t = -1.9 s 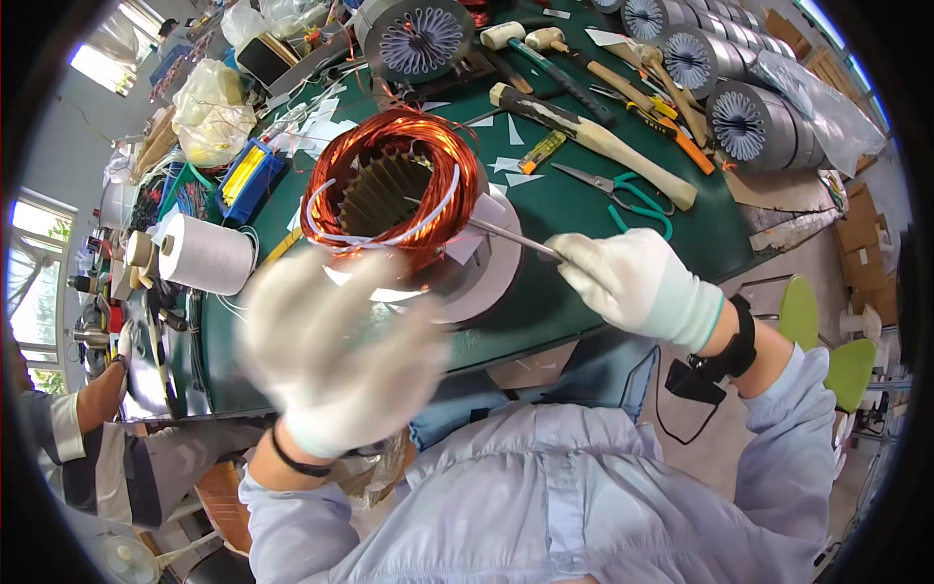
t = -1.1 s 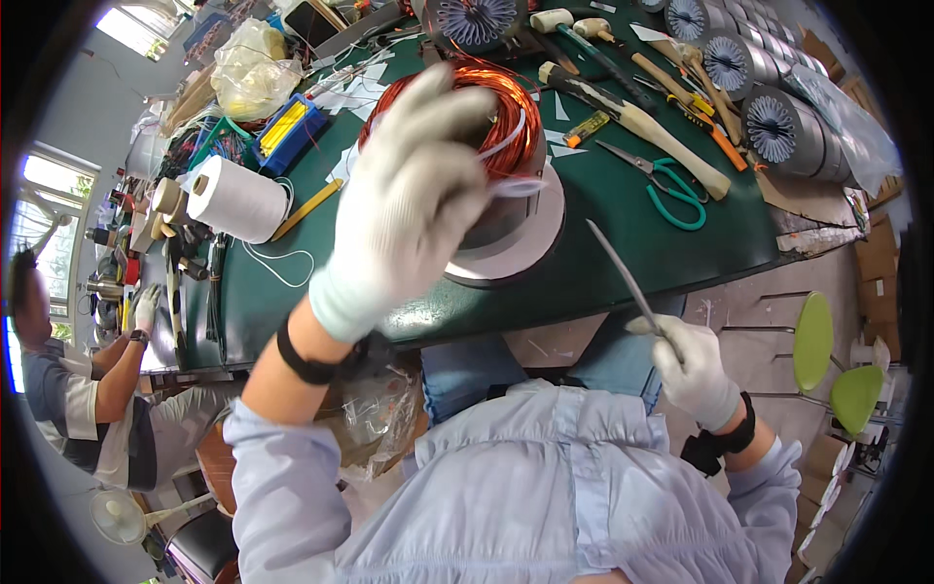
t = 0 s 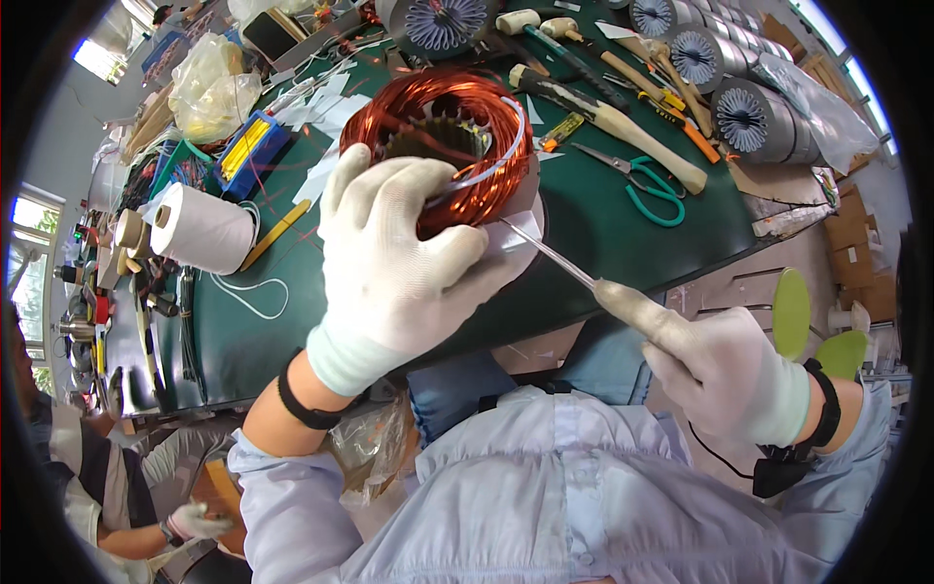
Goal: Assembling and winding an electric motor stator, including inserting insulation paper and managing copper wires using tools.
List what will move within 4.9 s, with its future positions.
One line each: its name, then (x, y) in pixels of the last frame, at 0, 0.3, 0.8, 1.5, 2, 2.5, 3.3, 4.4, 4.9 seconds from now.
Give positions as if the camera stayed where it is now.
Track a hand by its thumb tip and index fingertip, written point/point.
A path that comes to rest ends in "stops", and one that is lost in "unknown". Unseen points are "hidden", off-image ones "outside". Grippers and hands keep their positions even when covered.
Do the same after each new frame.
stator with copper windings: (438, 158) (437, 156) (446, 180) (432, 166) (437, 175) stops
thin metal blade tool: (558, 258) (556, 252) (552, 271) (549, 290) (611, 196) (656, 118) stops
small folded insulation paper piece: (511, 234) (537, 217) (544, 230) (494, 238) (455, 316) (301, 165) (274, 167) stops
left hand: (476, 270)/(474, 242) (503, 251)/(499, 238) (430, 74)/(437, 45) (461, 267)/(468, 253) (431, 334)/(431, 329) (292, 193)/(274, 173) (332, 319)/(294, 301) (331, 331)/(321, 319) (334, 324)/(321, 311)
right hand: (662, 350)/(611, 284) (643, 333)/(591, 270) (579, 290)/(532, 227) (608, 351)/(588, 313) (658, 169)/(650, 126) (629, 249)/(614, 234) (620, 249)/(609, 236) (622, 257)/(609, 242) (622, 248)/(608, 232)

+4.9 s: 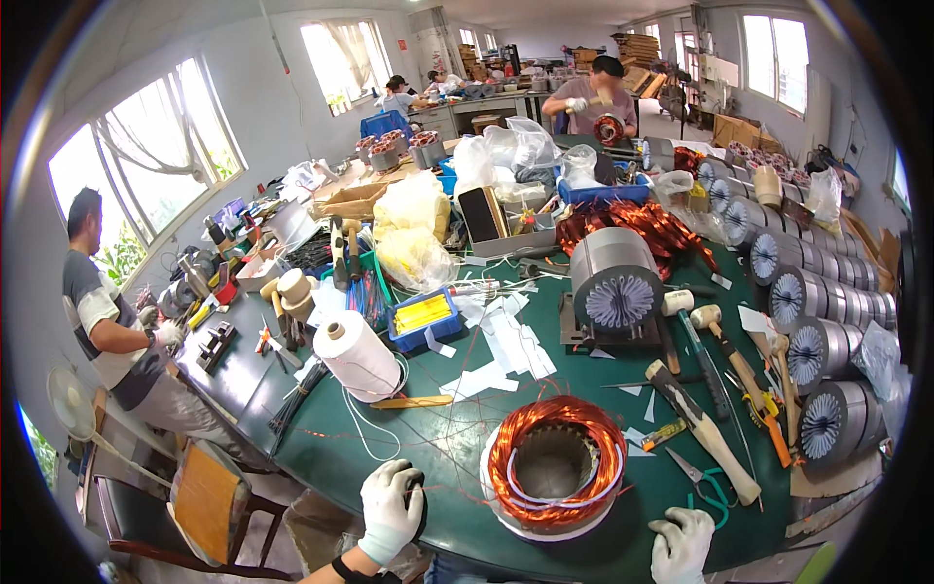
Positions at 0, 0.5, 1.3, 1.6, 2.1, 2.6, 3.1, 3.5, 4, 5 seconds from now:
hammer with pale wooden handle: (705, 429) (705, 429) (705, 429) (705, 429) (705, 429) (688, 394) (733, 403) stops
left hand: (418, 489)/(414, 475) (417, 492)/(415, 478) (415, 490)/(413, 476) (413, 491)/(411, 477) (417, 488)/(415, 474) (419, 489)/(418, 473) (453, 495)/(450, 452) (471, 530)/(479, 482) (478, 518)/(476, 476) (479, 552)/(488, 518)
right hand: (662, 537)/(657, 522) (661, 540)/(657, 527) (660, 537)/(656, 529) (660, 539)/(655, 530) (662, 536)/(659, 526) (689, 441)/(680, 418) (637, 559)/(639, 521) (639, 561)/(643, 529) (659, 424)/(639, 414) (676, 467)/(655, 479)

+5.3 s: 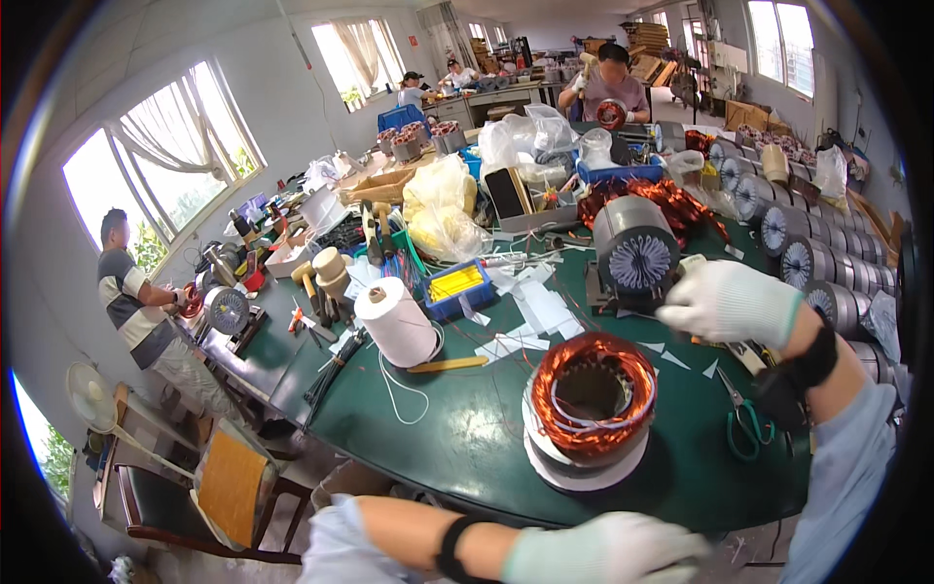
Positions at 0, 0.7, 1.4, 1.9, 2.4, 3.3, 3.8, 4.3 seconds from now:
rectangular insulation paper strip: hidden hidden hidden hidden hidden (536, 564) (640, 532) (688, 489)
left hand: (685, 576)/(684, 562) (643, 569)/(614, 576) (565, 511)/(554, 532) (487, 362)/(476, 351) (488, 341)/(483, 341) (508, 567)/(505, 556) (559, 519)/(557, 510) (524, 491)/(501, 426)
right hand: (681, 333)/(692, 334) (713, 387)/(710, 385) (756, 502)/(755, 496) (703, 493)/(699, 489) (706, 486)/(703, 481) (543, 583)/(541, 531) (636, 544)/(626, 530) (686, 475)/(674, 466)

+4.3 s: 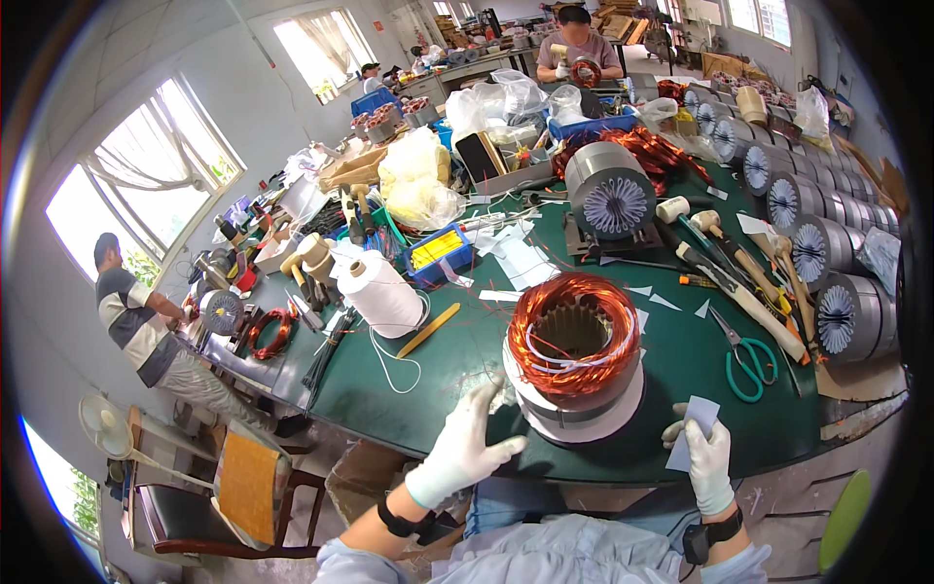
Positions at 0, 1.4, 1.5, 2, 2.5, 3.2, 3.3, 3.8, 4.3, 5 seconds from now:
rectangular insulation paper strip: (693, 432) (743, 388) (741, 399) (699, 415) hidden hidden hidden hidden hidden (697, 342)
left hand: (524, 444)/(495, 380) (260, 195)/(274, 187) (364, 277)/(360, 261) (467, 388)/(474, 356) (491, 461)/(514, 419) (485, 424)/(453, 374) (499, 420)/(466, 368) (504, 415)/(480, 367) (509, 444)/(500, 400) (579, 308)/(562, 242)
right hand: (690, 418)/(676, 409) (735, 378)/(719, 375) (727, 397)/(712, 388) (681, 427)/(670, 423) (761, 333)/(762, 331) (693, 364)/(689, 359) (699, 382)/(698, 376) (697, 396)/(693, 389) (688, 428)/(678, 420) (679, 343)/(656, 334)

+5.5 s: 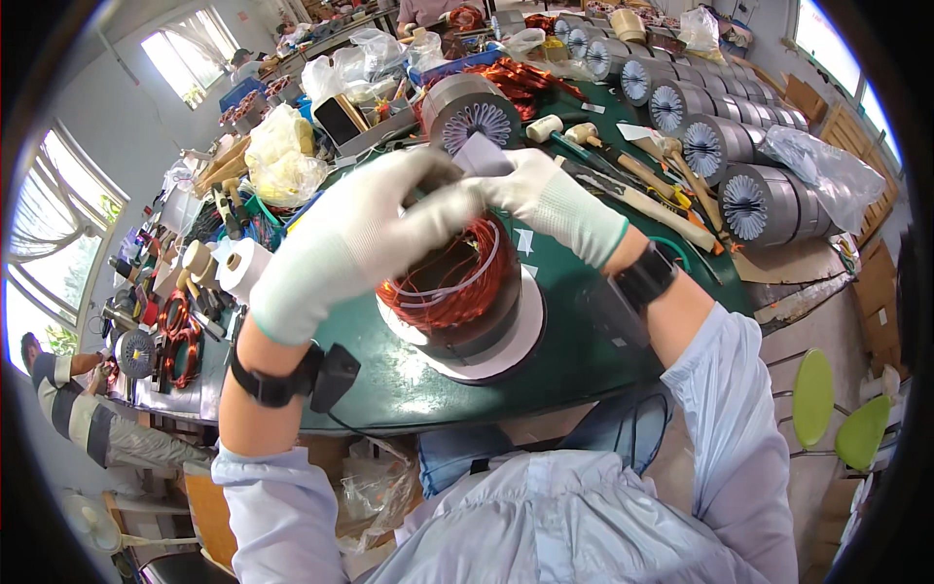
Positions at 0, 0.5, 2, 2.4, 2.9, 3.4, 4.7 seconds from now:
rectangular insulation paper strip: (483, 158) (586, 163) (622, 323) (623, 318) (594, 313) (576, 319) (520, 274)
left hand: (462, 207)/(452, 190) (365, 273)/(385, 268) (467, 255)/(441, 258) (421, 244)/(432, 236) (455, 234)/(461, 211) (423, 217)/(428, 212) (444, 191)/(453, 209)
right hand: (470, 191)/(473, 194) (572, 149)/(547, 168) (595, 321)/(577, 292) (604, 319)/(585, 289) (565, 320)/(547, 290) (548, 325)/(529, 299) (512, 249)/(519, 242)

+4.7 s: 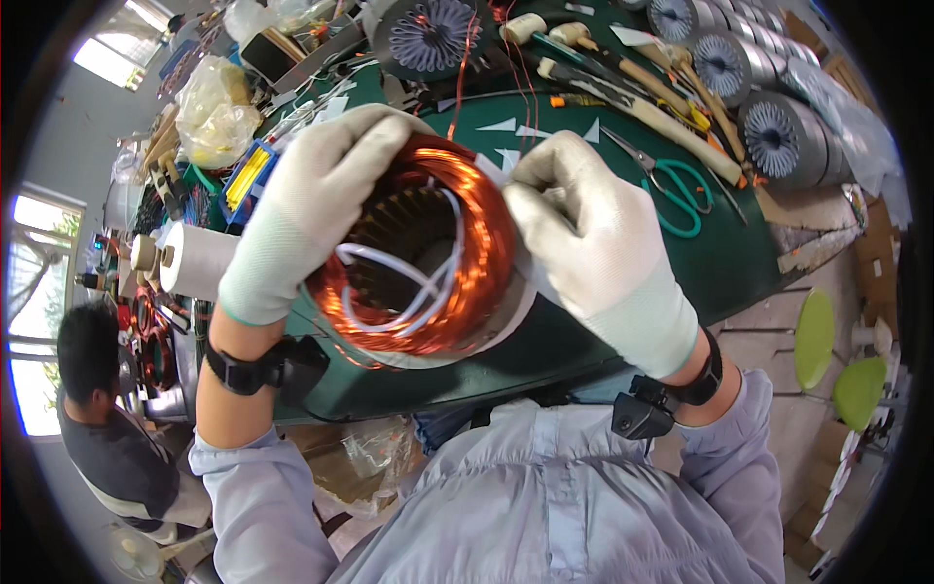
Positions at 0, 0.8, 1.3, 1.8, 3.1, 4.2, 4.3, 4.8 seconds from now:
stator with copper windings: (416, 248) (459, 282) (434, 263) (433, 261) (507, 262) (429, 289) (465, 282) (432, 264)
rectangular insulation paper strip: (522, 241) (574, 258) (556, 247) (551, 242) (525, 134) (513, 115) (495, 106) (498, 102)
left hand: (396, 120)/(415, 141) (474, 186)/(466, 169) (429, 176)/(440, 135) (418, 144)/(439, 141) (450, 54)/(470, 103) (334, 169)/(378, 160) (366, 104)/(412, 102) (371, 128)/(412, 124)
right hand: (509, 203)/(518, 192) (560, 198)/(567, 200) (540, 195)/(545, 200) (541, 188)/(547, 196) (536, 175)/(550, 166) (514, 146)/(532, 141) (511, 140)/(537, 139) (505, 100)/(516, 92)

